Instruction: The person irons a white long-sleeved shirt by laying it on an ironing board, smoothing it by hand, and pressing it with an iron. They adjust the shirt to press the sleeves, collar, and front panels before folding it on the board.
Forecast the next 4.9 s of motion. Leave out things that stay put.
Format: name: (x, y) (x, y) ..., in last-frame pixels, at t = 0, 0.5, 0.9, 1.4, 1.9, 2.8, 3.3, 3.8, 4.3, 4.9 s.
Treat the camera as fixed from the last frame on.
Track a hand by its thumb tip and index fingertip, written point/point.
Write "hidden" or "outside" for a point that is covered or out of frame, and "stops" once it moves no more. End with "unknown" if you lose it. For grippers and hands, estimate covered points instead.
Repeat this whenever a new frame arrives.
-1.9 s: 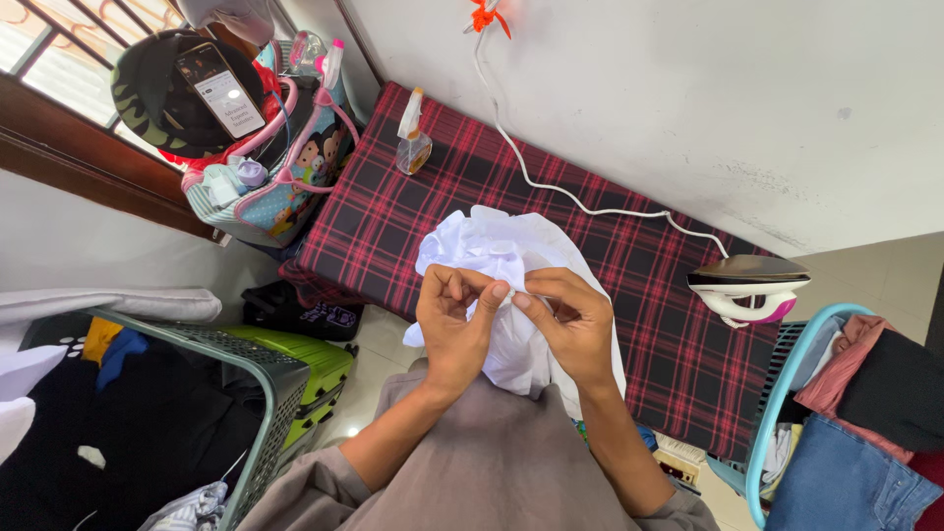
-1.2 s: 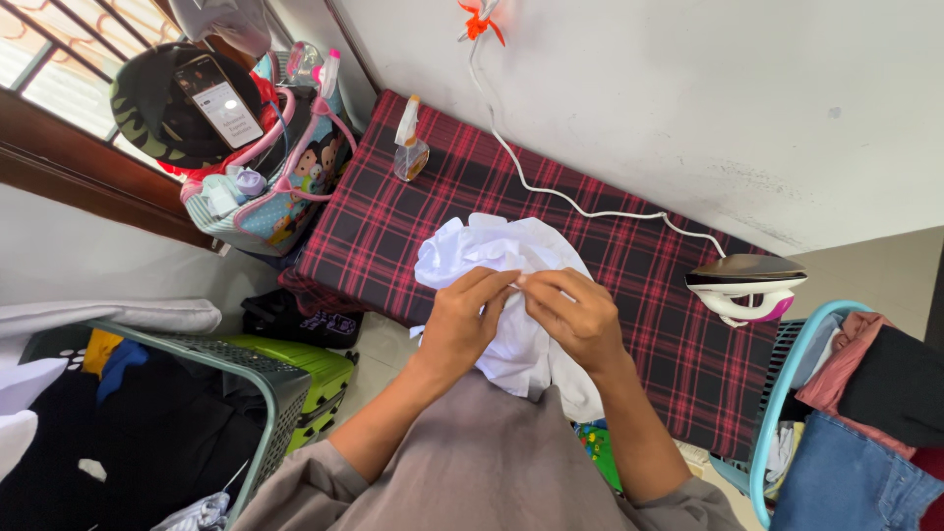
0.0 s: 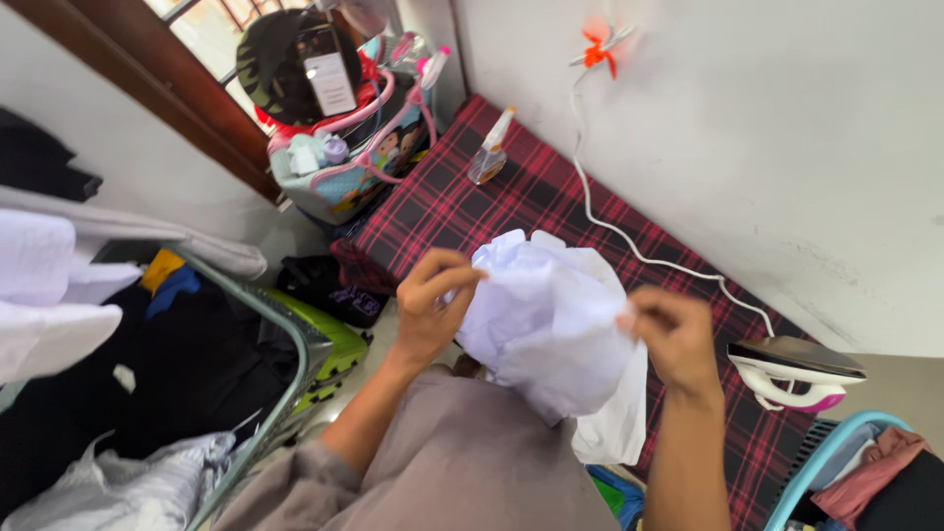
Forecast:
white long-sleeved shirt: (553, 327) (527, 339) (542, 340) (564, 346) (564, 323) (528, 356) (595, 408) (469, 369) (420, 351) (475, 293)
left hand: (476, 276)/(482, 267) (520, 282)/(520, 264) (534, 291)/(534, 273) (562, 305)/(575, 284) (551, 323)/(553, 289) (447, 255)/(446, 258) (551, 329)/(529, 306) (287, 365)/(315, 321) (220, 250)/(206, 250) (463, 222)/(455, 199)
right hand: (620, 319)/(623, 308) (531, 280)/(537, 268) (547, 298)/(550, 282) (574, 311)/(576, 292) (610, 277)/(614, 272) (596, 440)/(624, 444) outside/(786, 529) (707, 439)/(700, 416) (733, 453)/(747, 429) (676, 436)/(682, 458)

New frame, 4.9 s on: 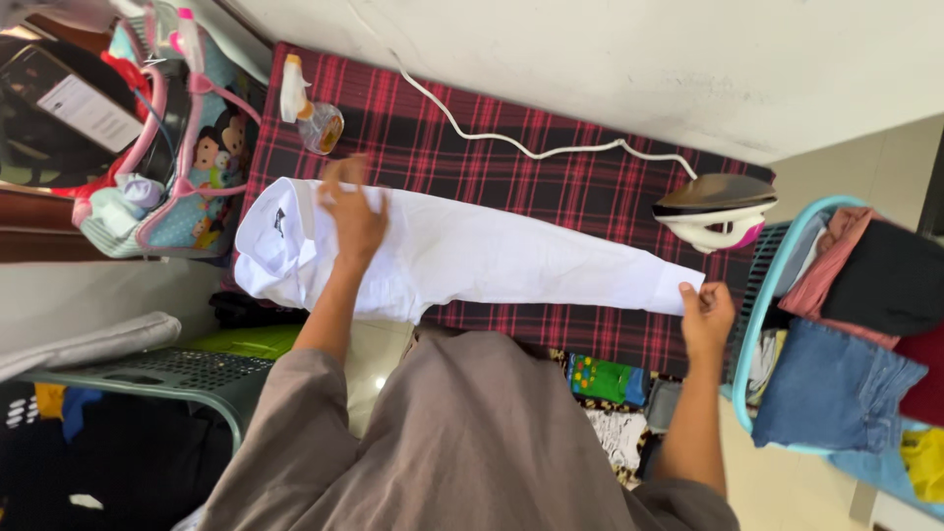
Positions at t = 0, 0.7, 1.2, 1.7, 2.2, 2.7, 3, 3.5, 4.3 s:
white long-sleeved shirt: (435, 254) (452, 262) (481, 259) (466, 256) (440, 261) (433, 261) (426, 258) (422, 264) (438, 252)
white and pink iron: (714, 211) (714, 211) (714, 211) (731, 194) (509, 258) (501, 254) (485, 254) (464, 239) (672, 192)
left hand: (382, 190)/(359, 170) (417, 200)/(414, 194) (479, 243)/(475, 212) (482, 323)/(479, 329) (465, 310)/(468, 315) (447, 311)/(448, 319) (408, 244)/(403, 243) (403, 197)/(398, 184) (401, 189)/(398, 186)
right hand: (682, 280)/(694, 297) (689, 293)/(719, 279) (609, 300)/(634, 270) (728, 210)/(761, 196) (503, 273)/(505, 256) (487, 260)/(494, 242) (471, 256)/(478, 238) (450, 246)/(461, 224) (682, 208)/(701, 193)

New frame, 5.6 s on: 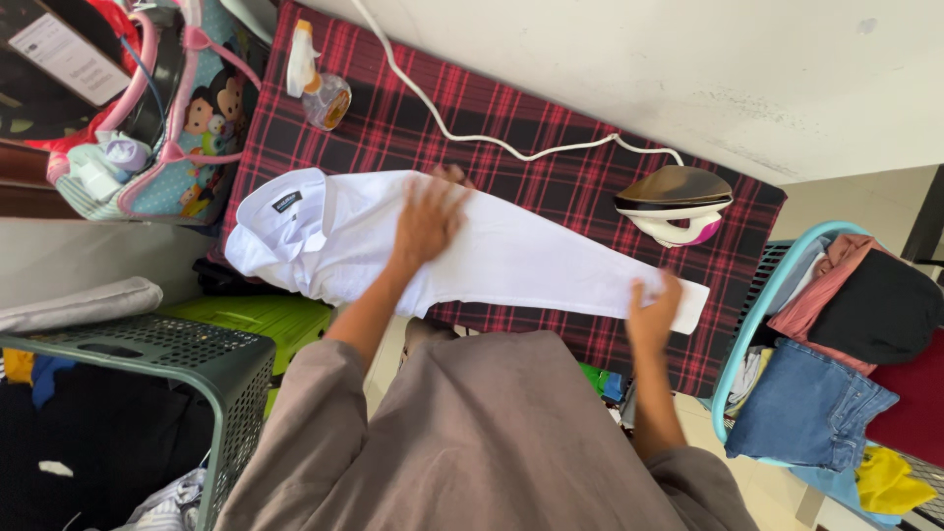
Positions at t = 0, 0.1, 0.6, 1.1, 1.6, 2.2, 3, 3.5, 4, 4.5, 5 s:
white long-sleeved shirt: (450, 254) (442, 245) (441, 245) (420, 249) (417, 244) (422, 248) (425, 244) (431, 241) (424, 246) (420, 245) (411, 235)
white and pink iron: (674, 204) (674, 204) (537, 229) (464, 245) (470, 257) (477, 255) (486, 253) (490, 232) (485, 226) (481, 209) (572, 278)
left hand: (464, 218)/(468, 186) (445, 188)/(439, 154) (419, 173)/(412, 173) (420, 172)/(412, 171) (418, 170)/(410, 168) (419, 170)/(411, 167) (418, 167)/(412, 164) (420, 166)/(415, 163) (417, 169)/(414, 165) (416, 168)/(410, 164) (466, 211)/(471, 186)
right hand: (636, 280)/(665, 264) (667, 261)/(721, 250) (527, 227)/(537, 202) (454, 239)/(459, 212) (459, 262)/(460, 235) (469, 255)/(466, 235) (477, 259)/(471, 236) (474, 236)/(477, 214) (469, 224)/(478, 198) (468, 207)/(478, 189) (567, 277)/(572, 256)

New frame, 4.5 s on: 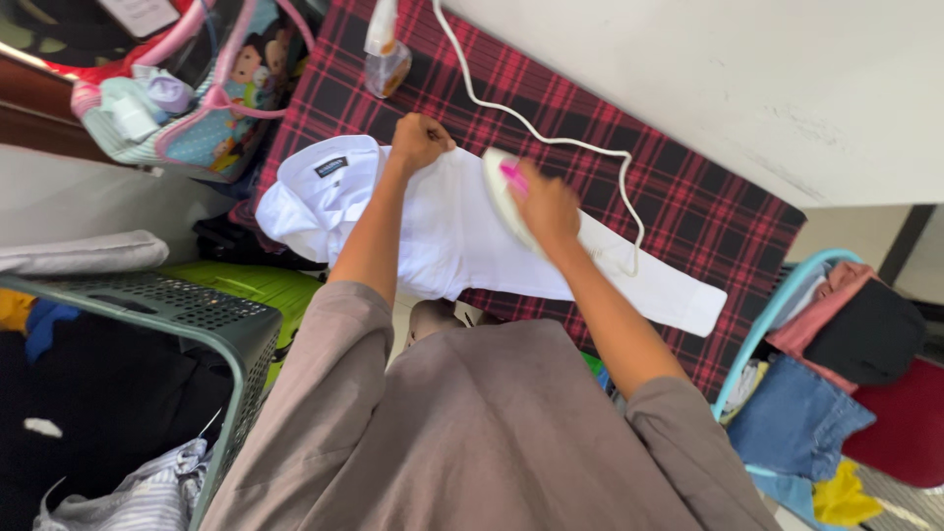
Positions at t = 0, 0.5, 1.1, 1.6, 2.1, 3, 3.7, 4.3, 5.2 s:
white long-sleeved shirt: (447, 226) (443, 215) (472, 221) (479, 226) (482, 229) (468, 218) (468, 219) (471, 214) (447, 224)
white and pink iron: (516, 195) (607, 270) (587, 231) (673, 262) (630, 234) (533, 269) (570, 243) (607, 231) (505, 208)
left hand: (451, 147)/(445, 142) (501, 195)/(509, 170) (468, 177)/(470, 142) (464, 174)/(465, 142) (459, 170)/(462, 142) (453, 146)/(453, 133) (441, 121)/(448, 133) (442, 124)/(445, 128) (446, 125)/(453, 133)
right hand: (508, 191)/(519, 173) (597, 269)/(603, 249) (561, 239)/(563, 220) (655, 268)/(662, 246) (600, 239)/(607, 215) (505, 276)/(504, 257) (545, 260)/(543, 239) (585, 227)/(597, 201) (475, 214)/(480, 196)

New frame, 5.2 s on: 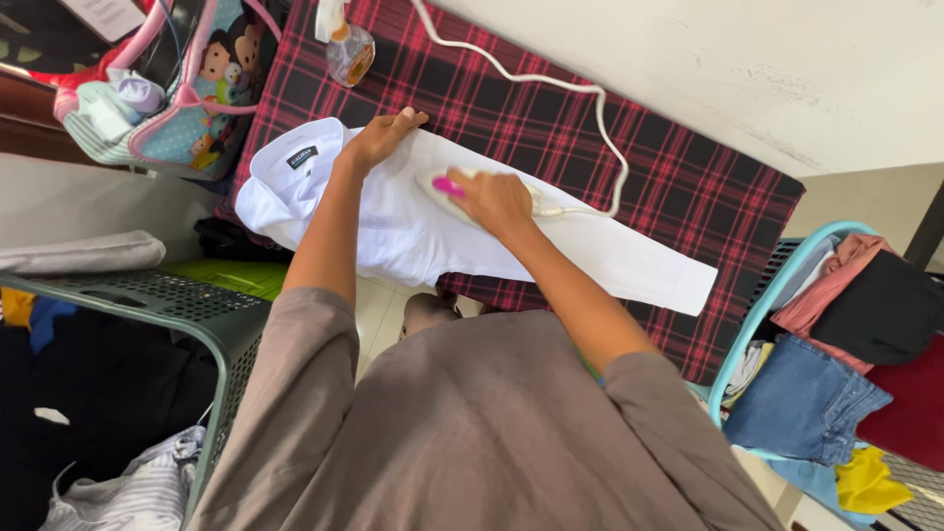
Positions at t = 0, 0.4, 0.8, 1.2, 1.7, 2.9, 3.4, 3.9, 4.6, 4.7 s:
white long-sleeved shirt: (420, 214) (440, 206) (444, 213) (445, 225) (466, 246) (514, 255) (513, 240) (506, 256) (527, 278) (533, 281)
white and pink iron: (465, 193) (569, 249) (735, 246) (760, 205) stops
left hand: (411, 112)/(422, 121) (421, 135)/(425, 125) (430, 159)/(432, 124) (444, 177)/(437, 154) (468, 220)/(433, 219) (295, 199)/(305, 169) (343, 208)/(332, 191) (299, 233)/(301, 219) (356, 270)/(350, 272) (344, 283)/(351, 290)
right hand: (443, 202)/(447, 183) (563, 247)/(568, 233) (726, 245)/(749, 234) (769, 214)/(801, 207) (511, 301)/(512, 295) (711, 291)/(759, 261) (651, 218)/(673, 217) (658, 335)/(659, 313) (644, 259)/(648, 267) (684, 277)/(697, 290)

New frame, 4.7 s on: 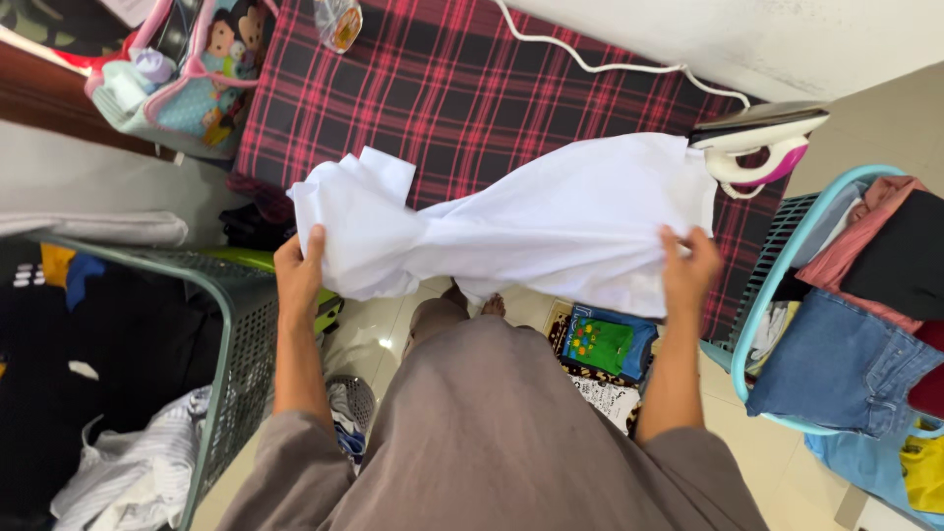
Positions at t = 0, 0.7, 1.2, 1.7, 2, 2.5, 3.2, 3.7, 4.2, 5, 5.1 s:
white long-sleeved shirt: (501, 229) (468, 389) (473, 311) (416, 272) (466, 206) (468, 169) (457, 176) (470, 175) (463, 171) (450, 164) (451, 166)
left hand: (320, 225)/(330, 236) (219, 347)/(246, 274) (279, 308)/(291, 288) (194, 165)/(202, 146) (374, 39)/(369, 40) outside/(383, 21) (294, 172)/(300, 150) (382, 258)/(378, 258) (421, 246)/(417, 246) (423, 235)/(425, 236) (423, 237)/(426, 238)
right hand: (660, 227)/(674, 241) (856, 447)/(858, 426) (702, 348)/(702, 324) (751, 327)/(761, 308) (695, 221)/(702, 204) (708, 203)/(706, 209) (595, 249)/(621, 233) (459, 246)/(464, 226) (425, 235)/(421, 229) (413, 229)/(414, 225) (414, 231)/(414, 225)

